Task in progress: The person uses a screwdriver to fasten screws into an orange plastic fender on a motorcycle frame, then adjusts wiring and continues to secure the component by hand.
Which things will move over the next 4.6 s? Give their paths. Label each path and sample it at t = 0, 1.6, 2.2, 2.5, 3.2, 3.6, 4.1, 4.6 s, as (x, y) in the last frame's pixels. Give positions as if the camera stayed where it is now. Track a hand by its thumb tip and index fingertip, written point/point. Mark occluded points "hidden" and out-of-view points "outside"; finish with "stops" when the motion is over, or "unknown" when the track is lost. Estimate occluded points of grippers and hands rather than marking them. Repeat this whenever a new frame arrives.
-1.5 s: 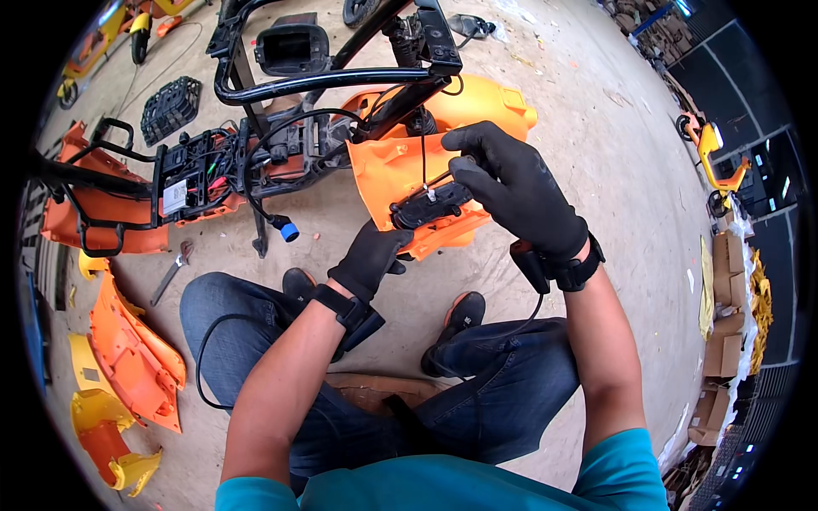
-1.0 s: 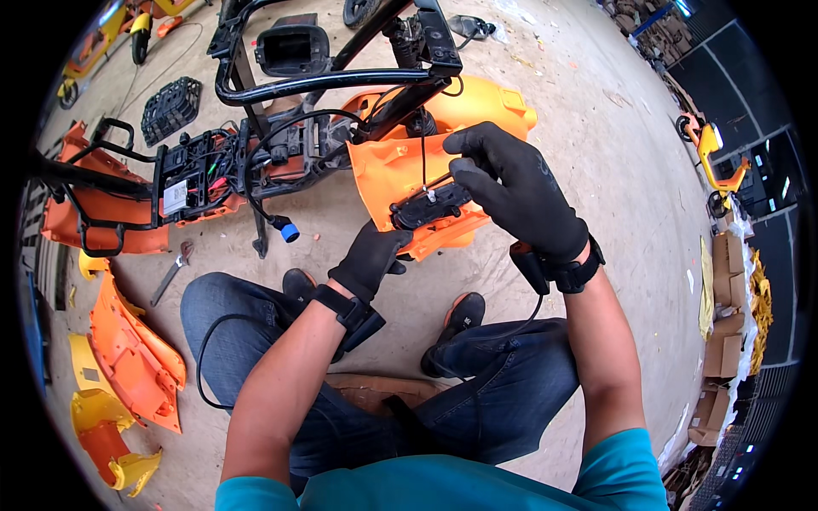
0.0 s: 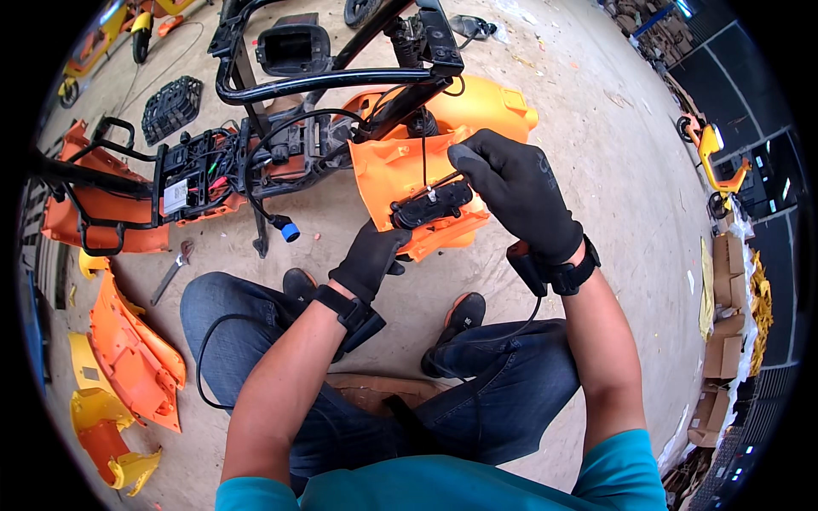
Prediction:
metal screwdriver tool: (446, 179) (456, 209) (471, 209) (481, 217) (483, 238) stops
orange plastic panel with rectangular cutout: (406, 185) (409, 185) (409, 211) (409, 214) (407, 227) (400, 251) (406, 247) (417, 278)
black oblong module with cable: (431, 204) (428, 201) (426, 198) (424, 195) (408, 179) stops
left hand: (406, 227)/(413, 228) (408, 230)/(412, 232) (407, 233)/(412, 235) (402, 236)/(406, 236) (390, 252)/(393, 253) (390, 272)/(390, 272) (388, 283)/(384, 268) (390, 278)/(395, 265)
right hand: (464, 166)/(465, 160) (470, 191)/(466, 189) (476, 177)/(476, 182) (480, 181)/(481, 187) (476, 210)/(476, 207) (487, 211)/(487, 208) stops

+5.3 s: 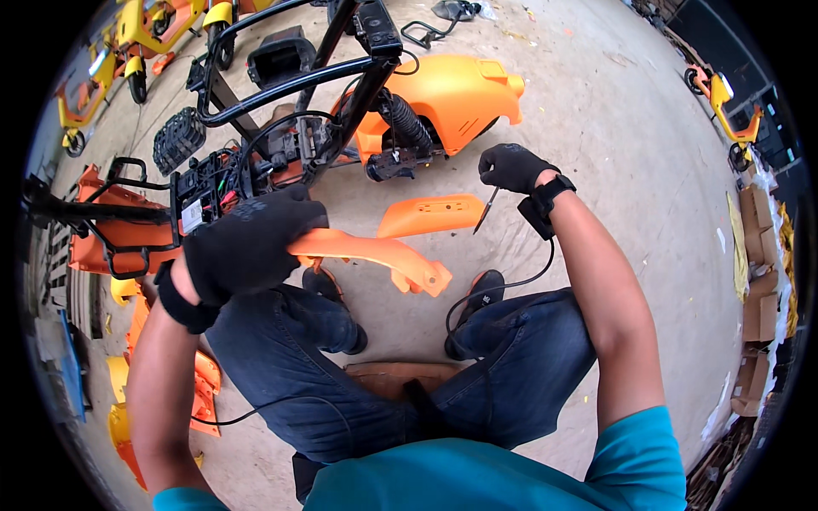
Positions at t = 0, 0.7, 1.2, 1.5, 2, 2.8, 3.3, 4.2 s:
metal screwdriver tool: (488, 204) (492, 208) (498, 210) (489, 211) (488, 208) (482, 222) (474, 222) (485, 221)
orange plastic panel with rectangular cutout: (371, 252) (74, 400) (82, 409) (136, 411) (136, 411) (162, 364) (161, 366) (139, 382)
left hand: (288, 255)/(311, 234) (129, 379)/(128, 367) (175, 398)/(159, 391) (249, 395)/(246, 390) (270, 403)/(268, 396) (255, 368)/(260, 370) (228, 372)/(226, 370) (170, 404)/(167, 401)
right hand: (489, 177)/(490, 173) (492, 181)/(495, 178) (498, 183)/(499, 180) (492, 184)/(492, 182) (492, 184)/(492, 180) (485, 198)/(486, 197) (476, 198)/(478, 195) (483, 194)/(482, 192)

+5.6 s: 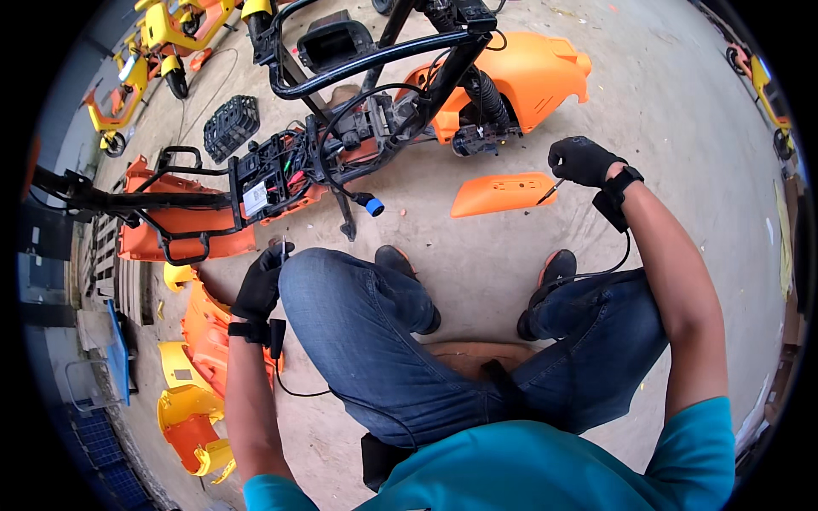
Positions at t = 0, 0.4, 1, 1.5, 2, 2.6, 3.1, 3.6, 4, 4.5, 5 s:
metal screwdriver tool: (553, 188) (559, 186) (567, 176) (576, 181) (574, 181) (560, 168) (558, 116) (536, 111) (518, 108) (495, 104) (508, 110)
black oblong module with cable: (477, 141) (477, 141) (477, 141) (477, 141) (477, 141) (523, 117) (535, 93) (523, 52) (494, 50) (466, 70) hidden
short metal tool bit: (284, 250) (295, 204) (490, 159) (485, 198) (442, 165) hidden hidden hidden hidden hidden hidden
left hand: (288, 263)/(291, 247) (289, 228)/(301, 206) (480, 186)/(491, 171) (485, 213)/(488, 205) (473, 165)/(457, 160) (500, 126)/(503, 121) (510, 120)/(515, 119) (401, 89)/(397, 95) (395, 64)/(403, 56) (363, 86)/(380, 80) (356, 103)/(369, 97)
right hand: (562, 170)/(560, 164) (567, 167)/(566, 162) (578, 155)/(576, 154) (584, 158)/(589, 161) (580, 156)/(585, 164) (557, 125)/(561, 152) (573, 85)/(570, 98) (551, 57)/(538, 61) (504, 54)/(486, 60) (504, 57)/(487, 61) (520, 82)/(510, 85)

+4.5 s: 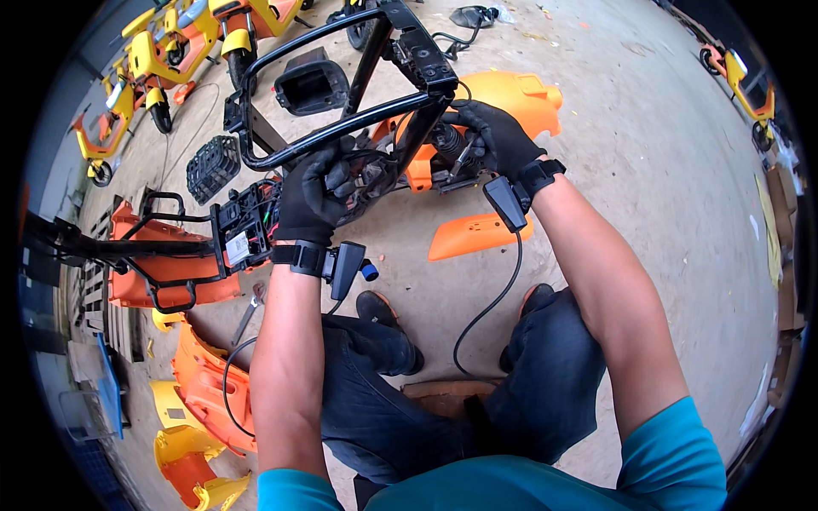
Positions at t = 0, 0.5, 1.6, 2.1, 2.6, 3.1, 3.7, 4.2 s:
metal screwdriver tool: (464, 153) (477, 158) (533, 202) (553, 159) (484, 230) (485, 243) (475, 229) (489, 251)
short metal tool bit: hidden hidden (458, 224) (485, 184) (455, 156) (447, 188) (465, 204) (479, 218)
left hand: (330, 149)/(347, 140) (325, 163)/(338, 156) (465, 229)/(464, 231) (487, 200)/(490, 192) (462, 165)/(469, 167) (455, 196)/(455, 199) (495, 241)/(500, 242) (487, 246)/(494, 243)
right hand: (471, 103)/(454, 107) (488, 128)/(479, 131) (537, 179)/(543, 188) (569, 185)/(553, 182) (492, 275)/(477, 272) (488, 277)/(477, 267) (479, 274)/(470, 269) (492, 256)/(485, 264)

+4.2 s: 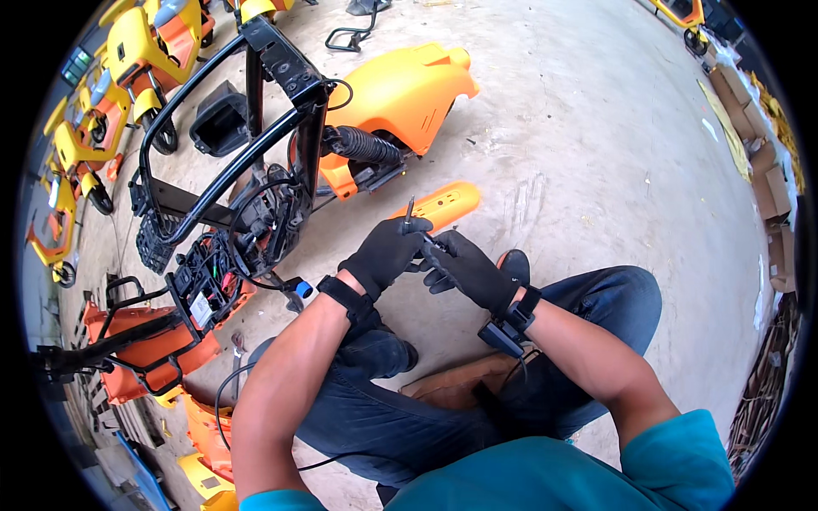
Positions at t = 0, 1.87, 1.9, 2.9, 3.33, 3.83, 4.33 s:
metal screwdriver tool: (431, 240) (429, 157) (429, 156) (428, 159) (433, 160) (437, 156) (431, 189)
short metal tool bit: (410, 210) hidden hidden hidden (417, 155) (429, 155) (417, 155)
left hand: (426, 237)/(434, 230) (198, 113)/(204, 127) (198, 109)/(204, 126) (186, 112)/(183, 87) (432, 168)/(435, 178) (445, 162)/(443, 177) (431, 169)/(430, 174)
right hand: (433, 245)/(431, 254) (433, 151)/(423, 161) (433, 150)/(423, 160) (441, 146)/(424, 166) (461, 142)/(428, 157) (458, 149)/(424, 167) (444, 187)/(434, 197)

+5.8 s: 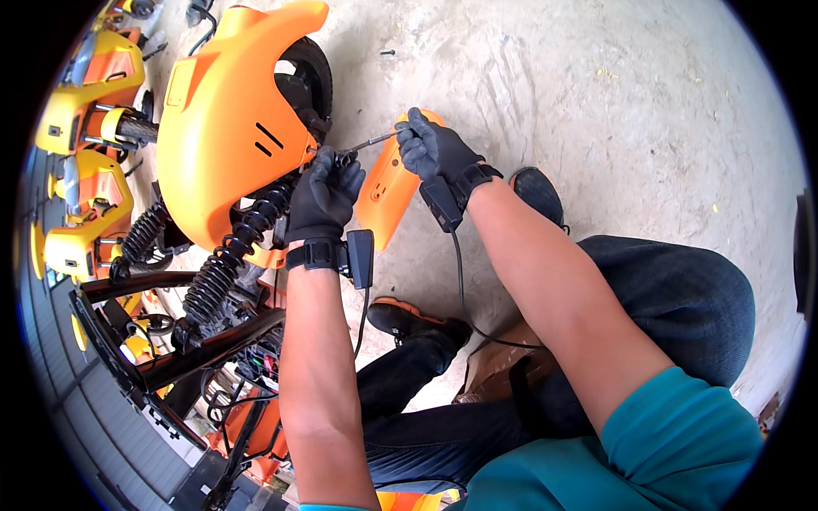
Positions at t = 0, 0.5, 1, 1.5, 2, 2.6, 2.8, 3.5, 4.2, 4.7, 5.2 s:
metal screwdriver tool: (368, 143) (364, 141) (361, 125) (340, 134) (376, 127) (382, 129) (383, 126) (379, 126) (380, 124) (371, 135) (370, 156)
right hand: (414, 108)/(402, 126) (387, 103)/(384, 122) (366, 72)/(363, 90) (316, 82)/(316, 91) (410, 79)/(392, 96) (420, 85)/(401, 100) (420, 83)/(403, 98) (416, 93)/(411, 101) (412, 86)/(408, 92) (399, 97)/(394, 104) (394, 141)/(389, 150)

